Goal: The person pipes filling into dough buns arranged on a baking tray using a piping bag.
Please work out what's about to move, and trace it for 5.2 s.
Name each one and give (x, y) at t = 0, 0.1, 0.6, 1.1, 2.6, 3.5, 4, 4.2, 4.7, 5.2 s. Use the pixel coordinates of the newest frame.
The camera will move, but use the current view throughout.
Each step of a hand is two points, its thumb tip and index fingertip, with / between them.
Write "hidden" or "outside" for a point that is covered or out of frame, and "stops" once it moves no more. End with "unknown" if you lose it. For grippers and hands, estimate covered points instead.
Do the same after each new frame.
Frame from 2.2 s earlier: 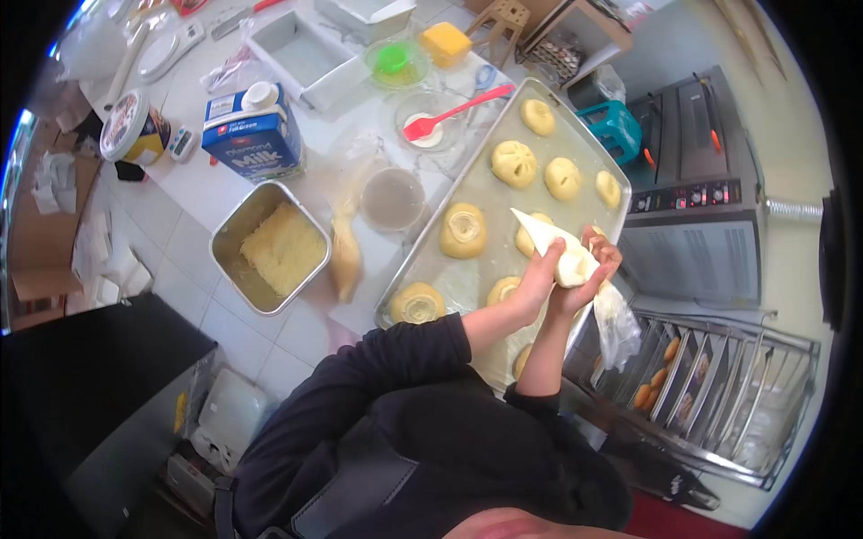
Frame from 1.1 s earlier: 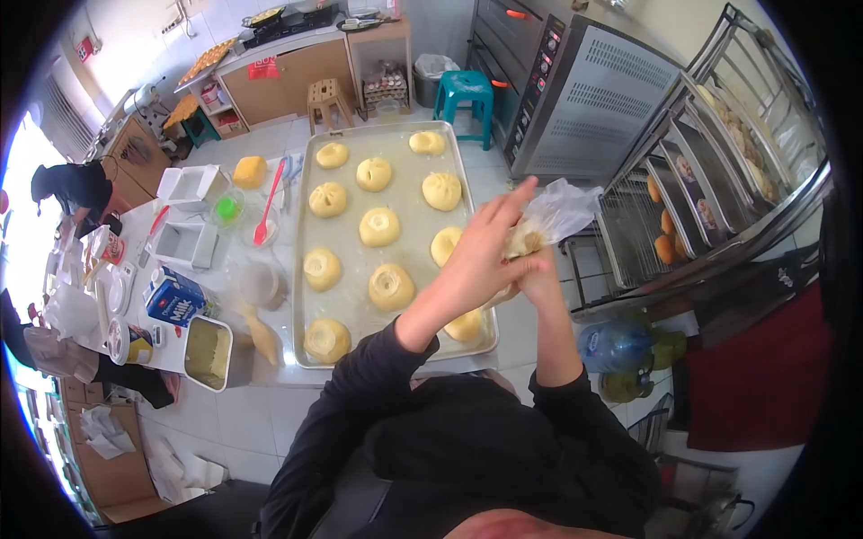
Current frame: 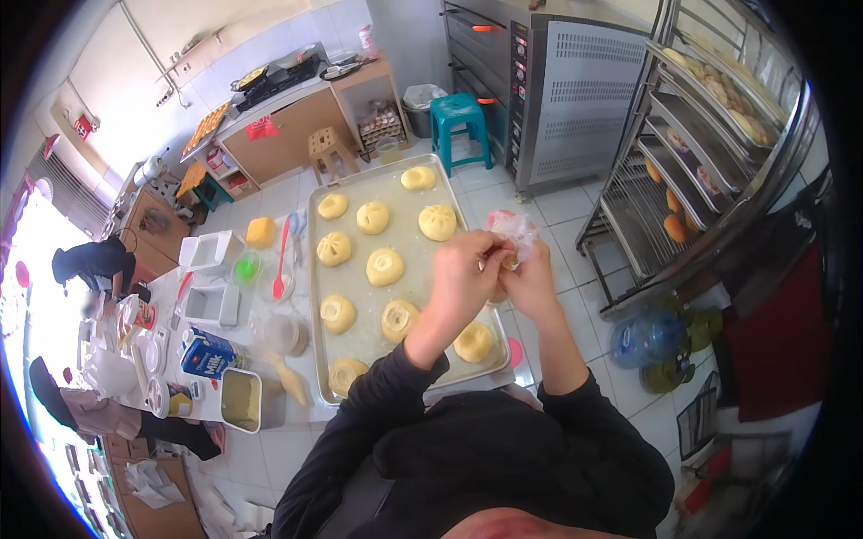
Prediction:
piping bag with white cream filling: (503, 276) (503, 278) (505, 308) (505, 311) (507, 259) (492, 281) (483, 279) (478, 282) (460, 275) (458, 297)
left hand: (500, 254)/(502, 245) (505, 259)/(506, 250) (487, 266)/(532, 258) (474, 267)/(491, 259) (472, 238)/(461, 216) (477, 254)/(472, 234) (472, 247)/(466, 235) (470, 244)/(464, 234) (461, 257)/(457, 223) (456, 271)/(469, 243)
right hand: (492, 259)/(494, 228) (492, 258)/(490, 234) (490, 278)/(483, 265) (519, 285)/(477, 277) (523, 216)/(525, 220) (499, 243)/(501, 239) (494, 276)/(500, 225) (485, 269)/(498, 220) (480, 244)/(503, 243) (476, 250)/(506, 253)

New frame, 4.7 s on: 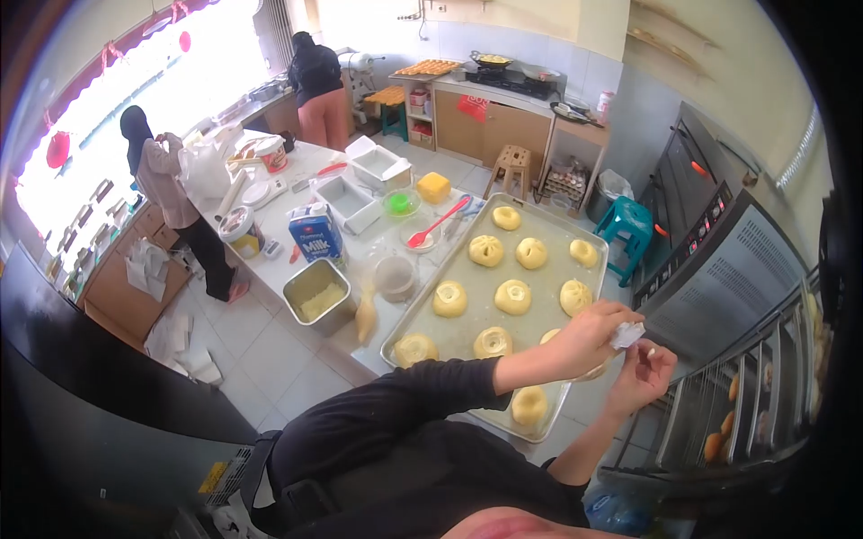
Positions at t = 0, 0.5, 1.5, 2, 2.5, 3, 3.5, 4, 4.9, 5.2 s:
piping bag with white cream filling: (607, 353) (592, 367) (586, 368) (585, 368) (588, 368) (585, 351) (586, 340) (594, 315) (633, 300) (636, 302)
left hand: (619, 342)/(636, 318) (608, 349)/(630, 337) (611, 340)/(619, 338) (619, 350)/(633, 346) (627, 344)/(645, 338) (615, 333)/(632, 322) (604, 312)/(628, 311) (617, 293)/(634, 292) (621, 307)/(629, 297) (623, 305)/(629, 295)
right hand: (634, 344)/(647, 354) (627, 345)/(644, 362) (638, 356)/(642, 348) (617, 355)/(623, 333) (630, 340)/(631, 326) (595, 340)/(606, 333) (598, 312)/(600, 304) (604, 305)/(617, 286) (601, 309)/(610, 296) (607, 297)/(609, 288)

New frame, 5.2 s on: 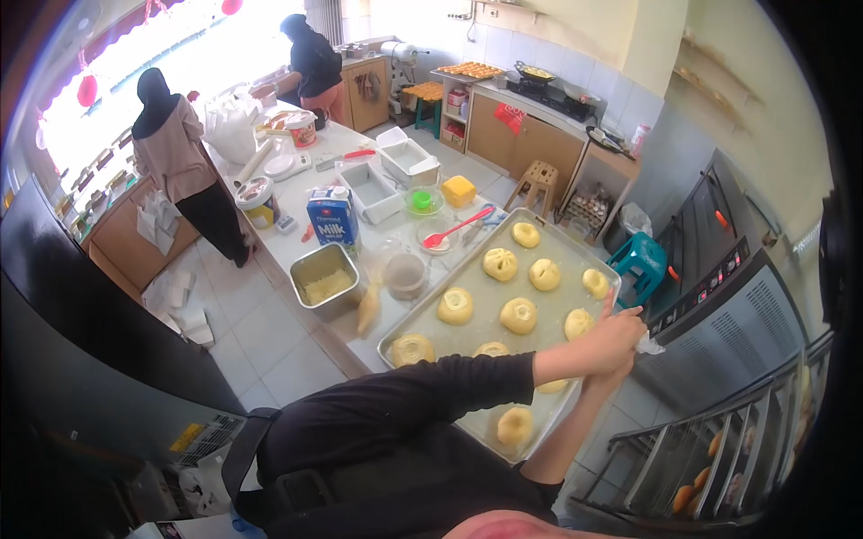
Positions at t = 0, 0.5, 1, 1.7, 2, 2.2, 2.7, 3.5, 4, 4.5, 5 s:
piping bag with white cream filling: (642, 346) (587, 351) (585, 358) (583, 355) (584, 363) (601, 366) (612, 373) (588, 357) stops
left hand: (629, 346)/(635, 337) (627, 363)/(633, 351) (611, 368)/(620, 360) (617, 371)/(625, 360) (622, 394)/(639, 375) (582, 388)/(601, 348) (338, 341)/(337, 335) (345, 344)/(343, 344) stops
right hand: (614, 336)/(618, 326) (591, 344)/(598, 338) (593, 358)/(597, 350) (598, 365)/(598, 360) (603, 370)/(601, 365) (618, 361)/(611, 358) (639, 358)/(622, 367) (600, 336)/(587, 350) (606, 339)/(593, 356) stops

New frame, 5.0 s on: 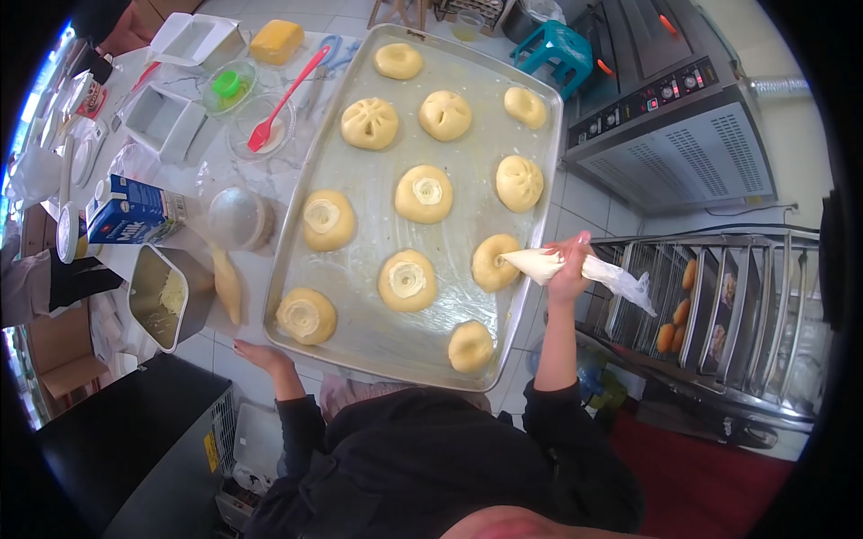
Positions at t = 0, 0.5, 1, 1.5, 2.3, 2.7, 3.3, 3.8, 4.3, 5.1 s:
piping bag with white cream filling: (557, 265) (552, 269) (557, 279) (567, 269) (569, 270) (569, 283) (572, 307) (580, 342) (584, 327) (581, 341)
right hand: (587, 237)/(565, 258) (584, 239)/(563, 263) (589, 250)/(568, 271) (603, 245)/(582, 263) (610, 246)/(587, 264) (610, 257)/(587, 273) (611, 309)/(602, 296) (616, 341)/(612, 334) (613, 331)/(604, 308) (615, 337)/(606, 332)

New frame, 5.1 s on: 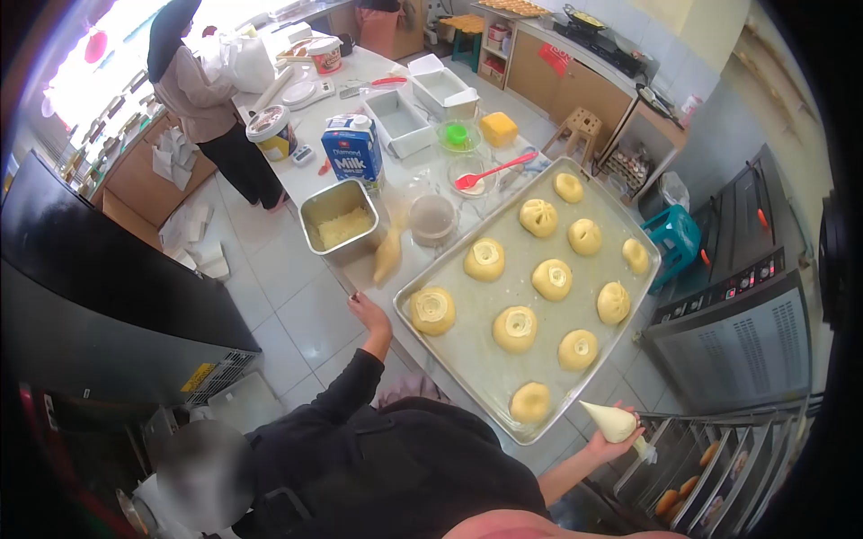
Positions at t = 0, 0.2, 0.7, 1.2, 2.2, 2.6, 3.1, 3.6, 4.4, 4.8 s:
piping bag with white cream filling: (616, 424) (619, 424) (620, 428) (618, 462) (624, 467) (620, 467) (624, 461) (621, 468) (614, 466) (613, 469)
left hand: (359, 294)/(358, 294) (354, 294)/(351, 295) (539, 278)/(550, 152) (547, 58)/outside (695, 174)/outside (239, 163)/(248, 152) (220, 144)/(261, 104) (429, 147)/(422, 160) (446, 158)/(438, 196) (475, 160)/(440, 201)
right hand: (643, 429)/(639, 419) (645, 431)/(639, 420) (648, 437)/(640, 432) (647, 466)/(640, 464) (650, 472)/(645, 468) (647, 471)/(640, 467) (650, 466)/(644, 462) (649, 474)/(643, 469) (642, 472)/(636, 468) (640, 475)/(635, 471)

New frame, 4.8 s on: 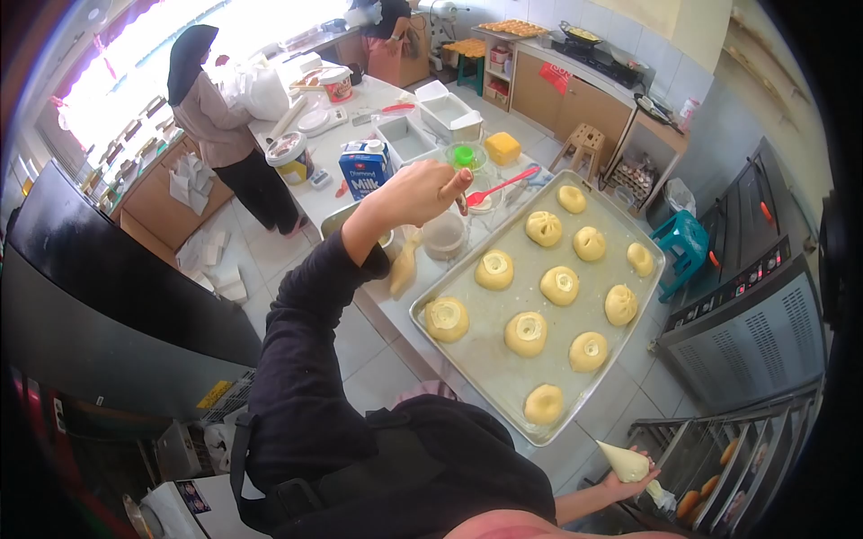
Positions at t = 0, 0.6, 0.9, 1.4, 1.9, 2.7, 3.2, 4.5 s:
piping bag with white cream filling: (630, 465) (628, 468) (635, 466) (629, 463) (644, 438) (664, 438) (663, 402) (655, 421)
left hand: (473, 167)/(448, 207) (243, 248)/(269, 168) (194, 367)/(230, 425) (474, 501)/(496, 512) (473, 518)/(498, 506) (520, 398)/(516, 421) (557, 419)/(547, 404) (442, 260)/(420, 143)
right hand: (657, 470)/(651, 465) (656, 473)/(651, 469) (659, 478)/(654, 468) (656, 466)/(650, 463) (671, 439)/(662, 435) (695, 431)/(687, 430) (697, 386)/(686, 392) (686, 421)/(677, 419)

